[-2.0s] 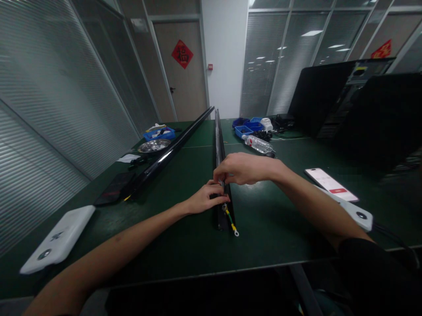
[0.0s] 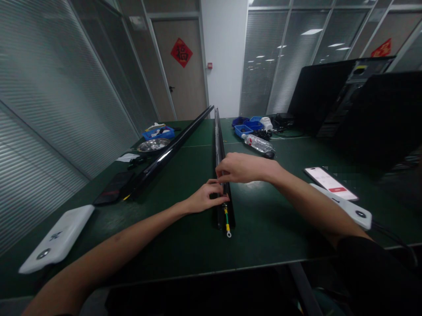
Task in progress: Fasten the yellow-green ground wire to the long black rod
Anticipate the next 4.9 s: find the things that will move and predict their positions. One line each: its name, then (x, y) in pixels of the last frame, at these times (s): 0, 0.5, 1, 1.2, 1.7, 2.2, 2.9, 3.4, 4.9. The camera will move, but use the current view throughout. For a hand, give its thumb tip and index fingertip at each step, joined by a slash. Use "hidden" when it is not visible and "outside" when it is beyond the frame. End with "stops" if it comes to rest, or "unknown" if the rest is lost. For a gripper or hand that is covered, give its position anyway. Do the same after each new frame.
right hand: (218, 180)/(222, 182) (216, 187)/(212, 186) (226, 188)/(226, 195) (228, 185)/(230, 192) (227, 188)/(227, 193) (226, 188)/(227, 195) (227, 188)/(226, 197) (227, 189)/(226, 196) (226, 192)/(225, 199)

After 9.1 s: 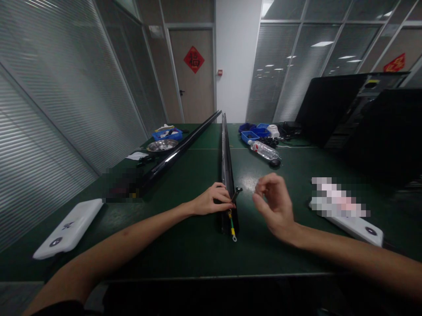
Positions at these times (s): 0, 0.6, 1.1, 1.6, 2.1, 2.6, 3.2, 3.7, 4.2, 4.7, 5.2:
right hand: (252, 195)/(250, 184) (235, 192)/(233, 201) (234, 193)/(235, 204) (233, 195)/(231, 203) stops

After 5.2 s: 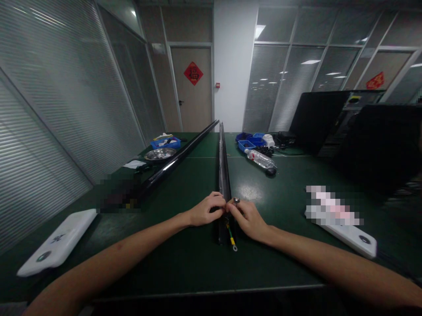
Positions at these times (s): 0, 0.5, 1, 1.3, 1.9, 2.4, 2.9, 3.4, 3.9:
small dark socket wrench: (235, 202) (236, 200) (238, 197) (239, 195) (239, 193) (242, 194) stops
left hand: (227, 211)/(228, 217) (227, 212)/(227, 212) (225, 211)/(238, 197) (226, 211)/(240, 200) stops
right hand: (229, 206)/(228, 215) (229, 204)/(228, 213) (230, 203)/(235, 215) (231, 203)/(232, 211) (231, 199)/(234, 210) (231, 200)/(238, 213) (233, 205)/(238, 214) stops

